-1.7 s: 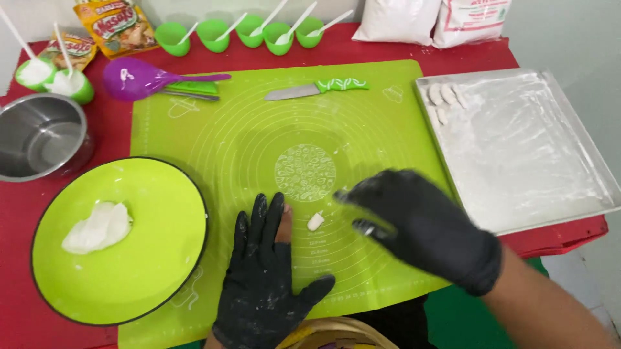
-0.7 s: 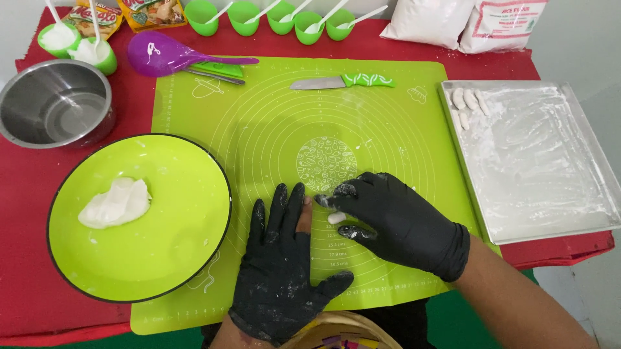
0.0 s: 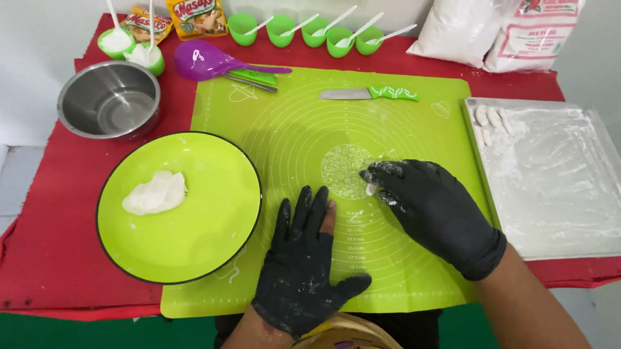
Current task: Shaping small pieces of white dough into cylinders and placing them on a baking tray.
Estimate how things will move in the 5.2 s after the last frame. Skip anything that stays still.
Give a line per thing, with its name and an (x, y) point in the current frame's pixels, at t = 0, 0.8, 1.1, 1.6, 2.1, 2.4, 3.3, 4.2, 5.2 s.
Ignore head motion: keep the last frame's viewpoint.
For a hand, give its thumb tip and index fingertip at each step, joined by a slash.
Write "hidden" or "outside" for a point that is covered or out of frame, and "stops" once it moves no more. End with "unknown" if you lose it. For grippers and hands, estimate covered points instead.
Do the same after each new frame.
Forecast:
short white dough piece: (372, 188) hidden hidden hidden hidden hidden hidden (381, 213) (365, 198)
right hand: (387, 198)/(367, 172) (341, 201)/(339, 152) (389, 200)/(368, 184) (363, 243)/(361, 188) (358, 246)/(358, 187) (337, 204)/(334, 148) (349, 222)/(346, 162) (396, 255)/(382, 215) (349, 231)/(337, 179)

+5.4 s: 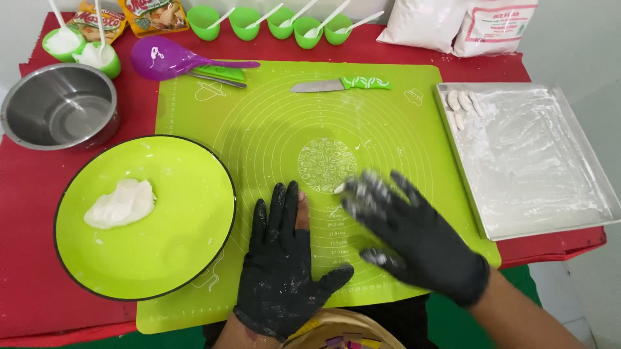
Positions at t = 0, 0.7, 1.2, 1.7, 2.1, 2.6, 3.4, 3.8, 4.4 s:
short white dough piece: (342, 188) (345, 184) (345, 184) (345, 184) (345, 184) (345, 184) (345, 184) (348, 194) (351, 198)
right hand: (357, 256)/(341, 207) (377, 283)/(365, 223) (363, 241)/(359, 191) (367, 226)/(362, 183) (366, 236)/(357, 193) (354, 249)/(358, 195) (352, 199)/(338, 171) (351, 203)/(342, 178) (351, 203)/(340, 188)

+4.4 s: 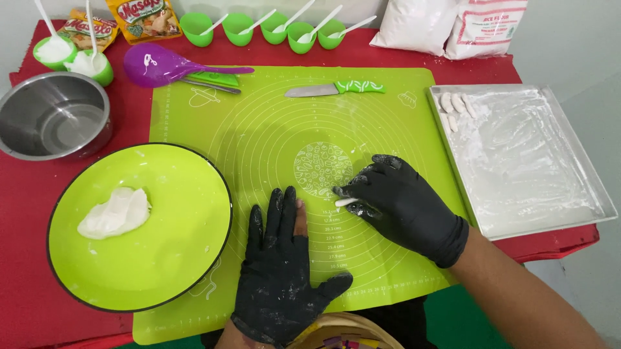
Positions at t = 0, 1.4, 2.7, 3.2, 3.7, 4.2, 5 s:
short white dough piece: (346, 202) (476, 100) stops
long thin white dough piece: (469, 106) (469, 106) (469, 106) (469, 106) (466, 101) (497, 104) (507, 150)
right hand: (347, 206)/(335, 191) (478, 101)/(482, 97) (480, 109)/(483, 110) (476, 113)/(476, 95) (468, 102)/(472, 100) (507, 106)/(496, 104) (488, 154)/(494, 141)

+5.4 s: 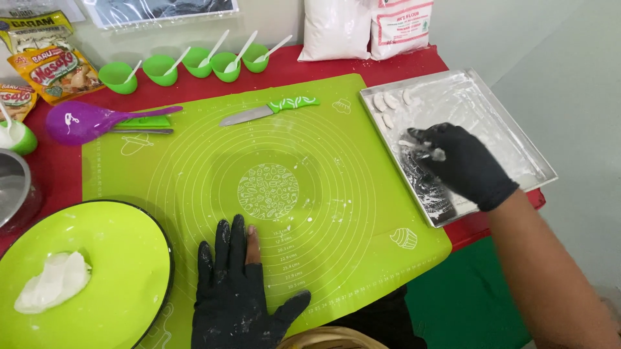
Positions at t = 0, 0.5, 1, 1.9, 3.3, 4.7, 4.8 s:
long thin white dough piece: (408, 144) (379, 175) (292, 217) (305, 224) (286, 184) (294, 174) (294, 173)
left hand: (308, 293)/(251, 227) (309, 293)/(250, 228) (306, 293)/(248, 229) (306, 293)/(246, 230) (306, 293)/(248, 230) (293, 201)/(271, 165) (274, 158)/(263, 136)
right hand: (419, 154)/(413, 138) (384, 187)/(381, 165) (323, 228)/(286, 210) (314, 231)/(296, 217) (283, 188)/(269, 182) (295, 183)/(282, 175) (294, 189)/(282, 174)

